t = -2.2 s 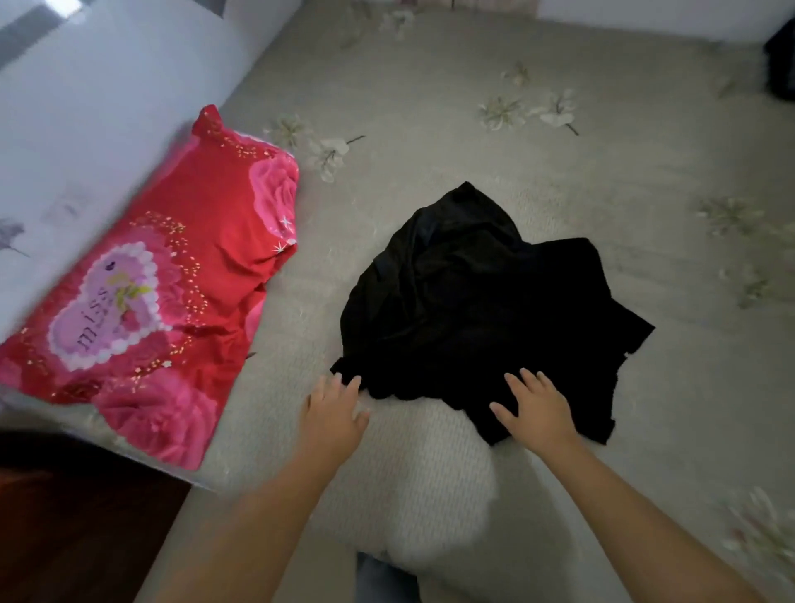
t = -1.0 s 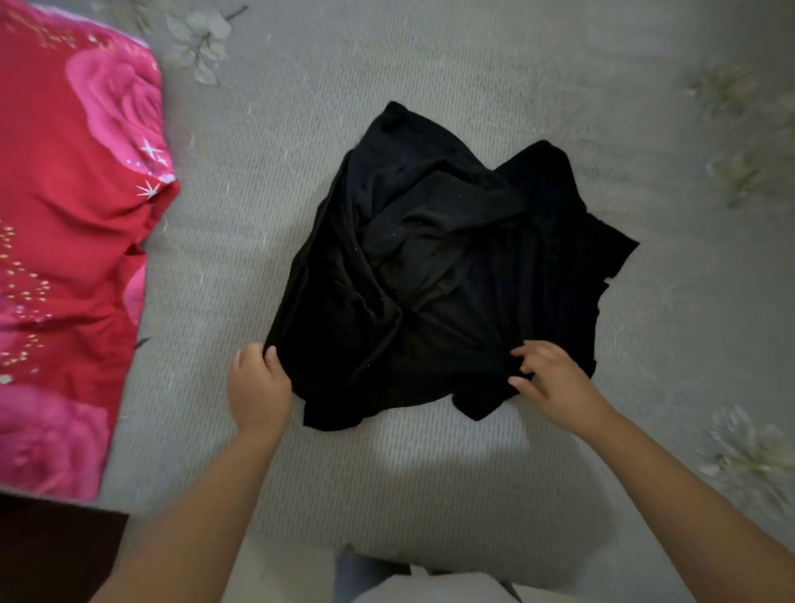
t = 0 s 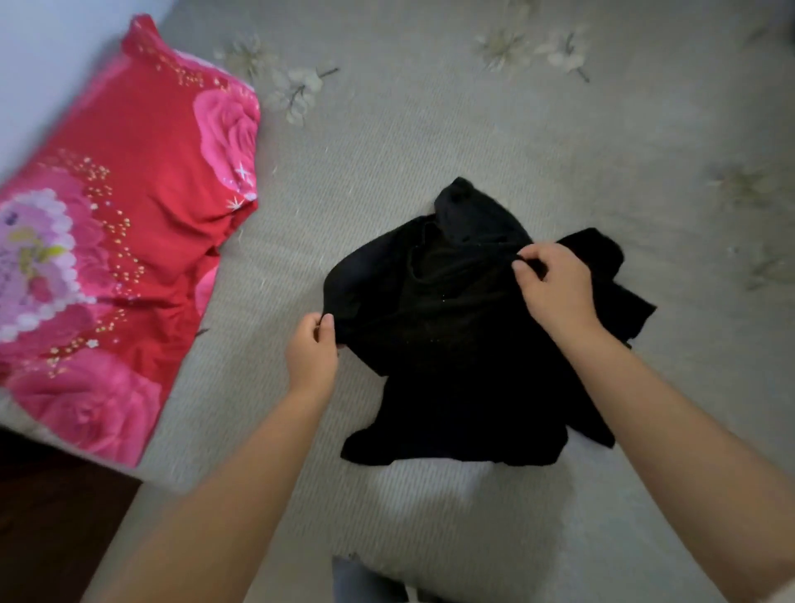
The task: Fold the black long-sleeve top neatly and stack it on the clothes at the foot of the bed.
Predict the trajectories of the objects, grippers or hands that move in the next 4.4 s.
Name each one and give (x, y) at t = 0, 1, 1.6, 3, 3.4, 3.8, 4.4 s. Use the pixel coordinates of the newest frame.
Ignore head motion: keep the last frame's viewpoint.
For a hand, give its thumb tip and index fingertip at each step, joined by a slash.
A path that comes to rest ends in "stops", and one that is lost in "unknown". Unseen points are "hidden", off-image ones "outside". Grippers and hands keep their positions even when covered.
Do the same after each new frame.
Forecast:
black long-sleeve top: (441, 311) (440, 326) (455, 325) (483, 351) (507, 332) (683, 290) outside
left hand: (323, 312)/(338, 326) (403, 419)/(409, 435) (389, 440)/(396, 458) (584, 309)/(607, 290) (591, 260)/(637, 252) (793, 103)/outside unknown
right hand: (518, 255)/(517, 250) (513, 378)/(503, 334) (518, 318)/(526, 300) (477, 391)/(470, 396) (573, 408)/(585, 393) outside unknown

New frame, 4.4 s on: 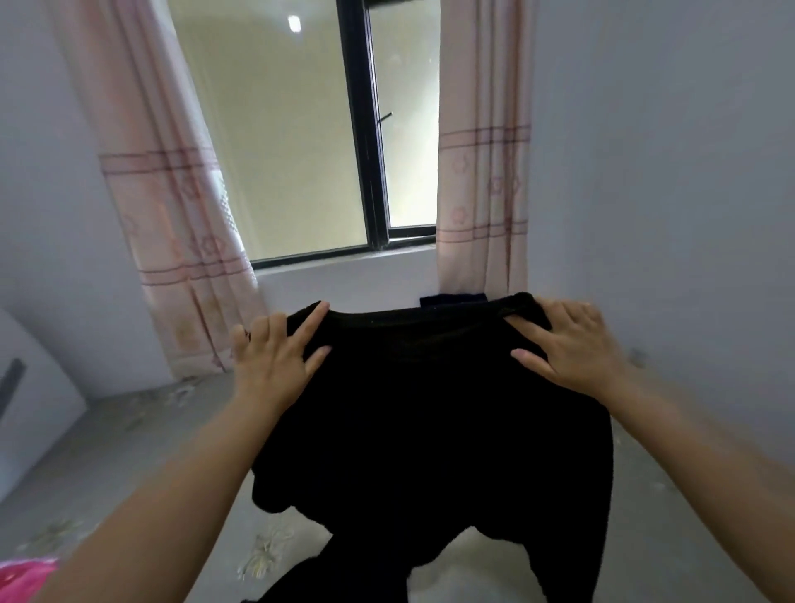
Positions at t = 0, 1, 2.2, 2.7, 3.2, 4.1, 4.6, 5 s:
black long-sleeve top: (429, 435) outside (550, 569) (544, 574) (541, 546) (570, 531) (548, 548) (537, 556)
left hand: (323, 343)/(315, 297) (491, 486)/(458, 417) (521, 517)/(503, 496) (555, 538)/(531, 517) (583, 516)/(558, 497) (587, 523)/(565, 504) (480, 560)/(456, 540) (487, 533)/(471, 508)
right hand: (511, 337)/(508, 304) (747, 459)/(716, 397) (577, 485)/(585, 472) (630, 471)/(643, 469) (653, 464)/(667, 458) (697, 477)/(697, 479) (508, 466)/(506, 465) (548, 495)/(545, 479)

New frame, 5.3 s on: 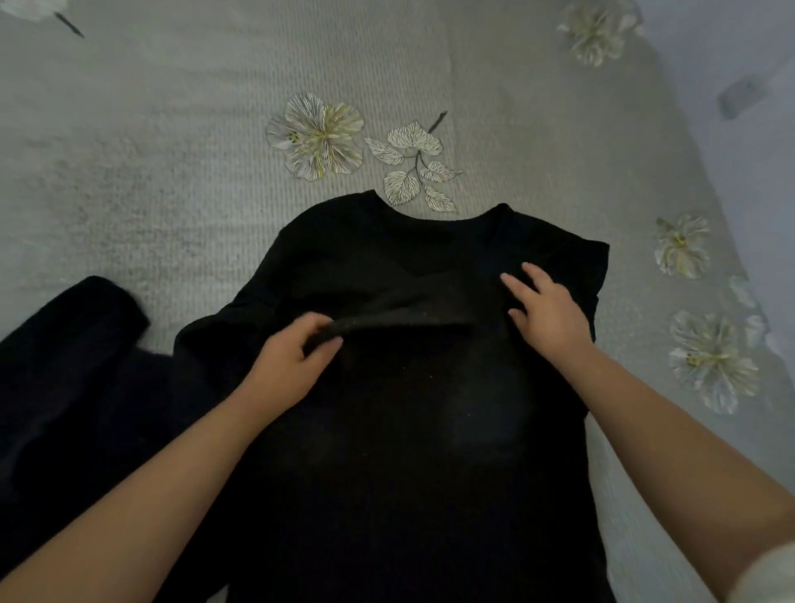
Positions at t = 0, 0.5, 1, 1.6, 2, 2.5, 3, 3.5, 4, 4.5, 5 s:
black long-sleeve top: (416, 429) (407, 404) (410, 410) (429, 432) (415, 442) (420, 426) (424, 426) (411, 420) (420, 415) (396, 421) (428, 424)
left hand: (336, 341)/(345, 335) (331, 302)/(312, 281) (310, 323)/(323, 291) (255, 367)/(233, 332) (159, 346)/(139, 334) (196, 402)/(182, 343) (150, 317)/(118, 309) outside outside (105, 256)/(7, 216) (418, 368)/(420, 341)
right hand: (512, 308)/(509, 278) (465, 322)/(478, 281) (545, 378)/(538, 361) (497, 386)/(505, 359) (459, 391)/(462, 354) (409, 384)/(413, 343) (404, 395)/(404, 358) (390, 375)/(398, 351) (342, 391)/(361, 351) (354, 348)/(356, 310) (587, 371)/(577, 360)

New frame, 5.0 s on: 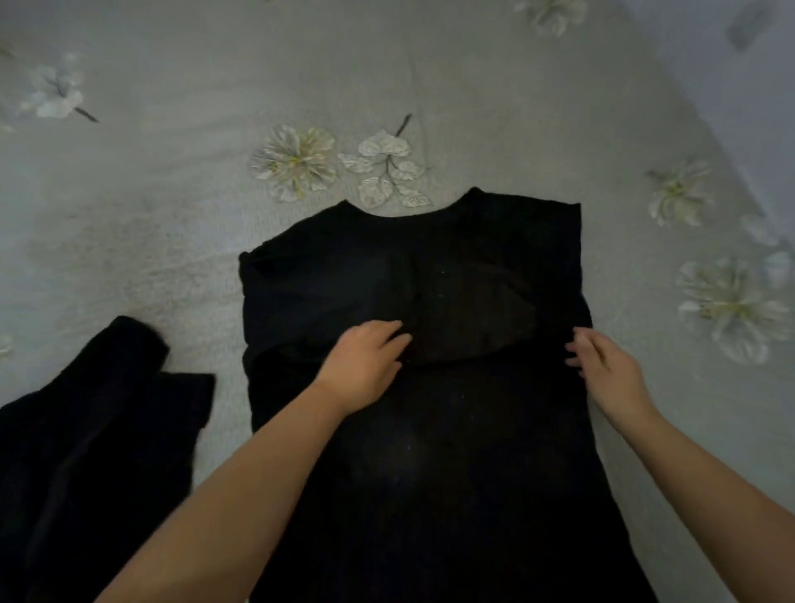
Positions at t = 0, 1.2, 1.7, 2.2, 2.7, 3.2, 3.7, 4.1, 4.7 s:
black long-sleeve top: (422, 410) (425, 374) (418, 370) (419, 388) (421, 390) (425, 424) (422, 441) (440, 498) outside
left hand: (402, 357)/(406, 332) (266, 245)/(268, 227) (276, 223)/(276, 226) (286, 354)/(268, 339) (249, 358)/(272, 334) (273, 369)/(268, 353) (285, 555)/(249, 514) outside outside
right hand: (576, 337)/(570, 329) (526, 264)/(544, 252) (510, 244)/(548, 260) (440, 313)/(455, 295) (482, 316)/(449, 279) (489, 361)/(488, 320) (593, 577)/(630, 548) outside outside

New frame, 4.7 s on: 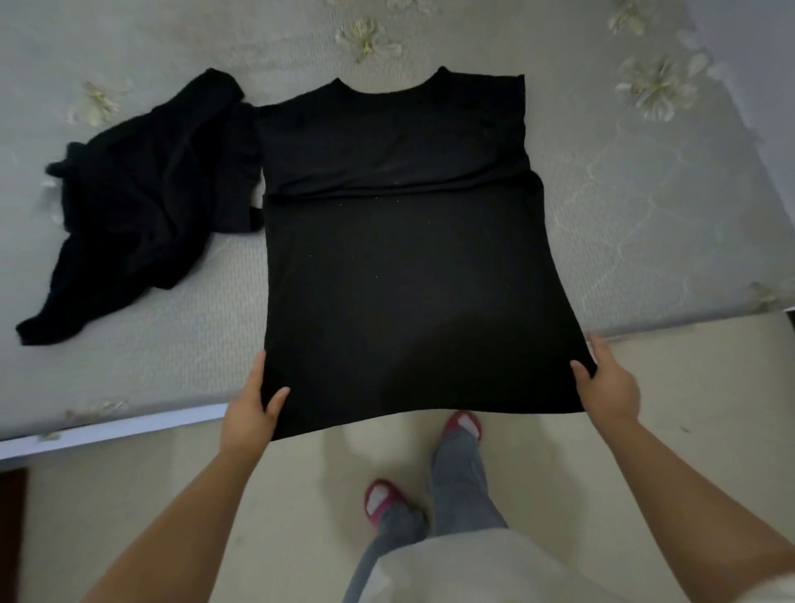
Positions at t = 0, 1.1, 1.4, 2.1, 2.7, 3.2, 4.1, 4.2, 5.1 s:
black long-sleeve top: (410, 249) (390, 162) (399, 155) (394, 157) (499, 170) (451, 135) (386, 169) (385, 172) (414, 222)
left hand: (285, 389)/(260, 349) (233, 125)/(218, 123) (272, 120)/(239, 101) (415, 147)/(399, 149) (561, 102)/(590, 96) (485, 81)/(488, 96) (328, 158)/(320, 124) (340, 158)/(336, 122) (376, 207)/(393, 155)
right hand: (576, 363)/(592, 336) (528, 80)/(529, 75) (494, 85)/(513, 71) (506, 168)/(532, 178) (583, 156)/(605, 161) (521, 125)/(535, 125) (394, 230)/(444, 229) (386, 216)/(448, 219) (438, 250)/(488, 218)

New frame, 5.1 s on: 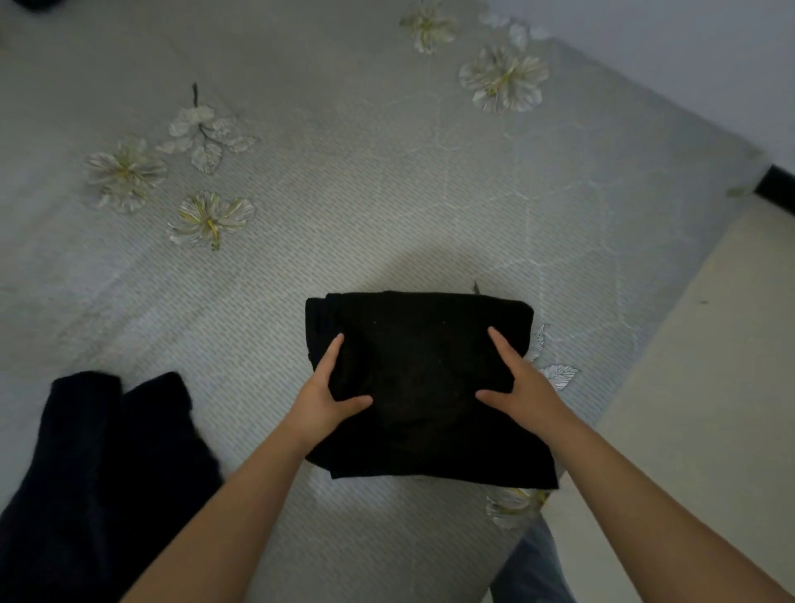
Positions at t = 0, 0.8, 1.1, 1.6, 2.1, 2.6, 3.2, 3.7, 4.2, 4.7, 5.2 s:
black long-sleeve top: (425, 385) hidden hidden hidden outside outside outside outside outside outside outside

